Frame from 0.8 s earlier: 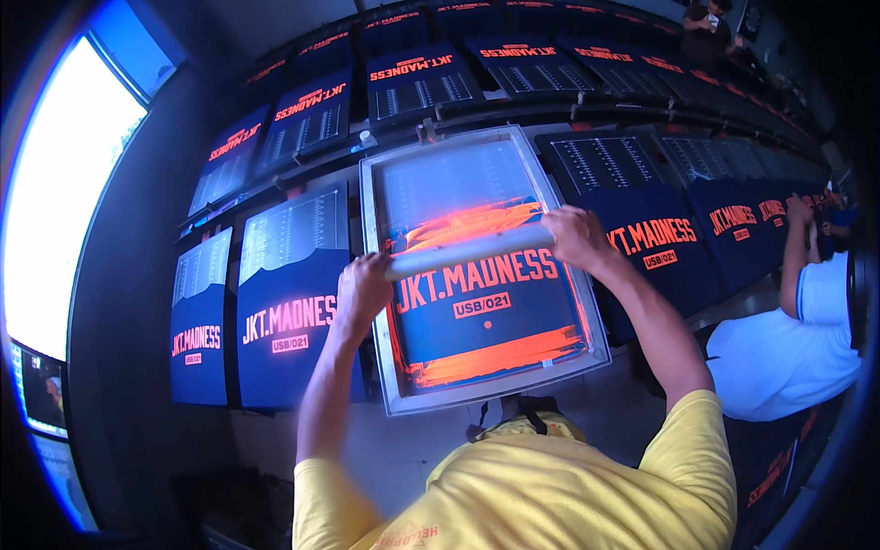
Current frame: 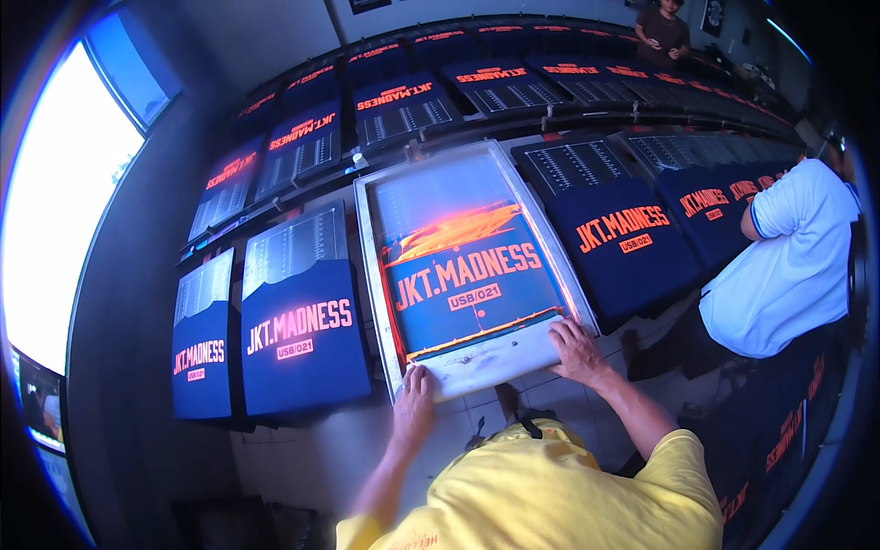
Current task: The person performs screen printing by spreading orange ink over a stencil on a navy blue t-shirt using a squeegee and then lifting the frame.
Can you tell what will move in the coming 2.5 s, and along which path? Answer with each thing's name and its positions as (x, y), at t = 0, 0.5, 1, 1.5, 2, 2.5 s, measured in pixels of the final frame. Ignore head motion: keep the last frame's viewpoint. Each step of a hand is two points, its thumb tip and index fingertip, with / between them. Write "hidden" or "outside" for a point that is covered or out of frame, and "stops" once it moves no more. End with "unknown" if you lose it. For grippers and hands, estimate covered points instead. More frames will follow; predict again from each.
left hand: (422, 400)/(426, 373) (385, 373)/(376, 363) (373, 369)/(377, 377) (368, 360)/(373, 368) (369, 357)/(371, 368) (373, 358)/(379, 366)
right hand: (550, 367)/(550, 336) (579, 297)/(580, 291) (570, 290)/(568, 291) (570, 290)/(569, 291) (567, 288)/(566, 298) (575, 289)/(576, 306)

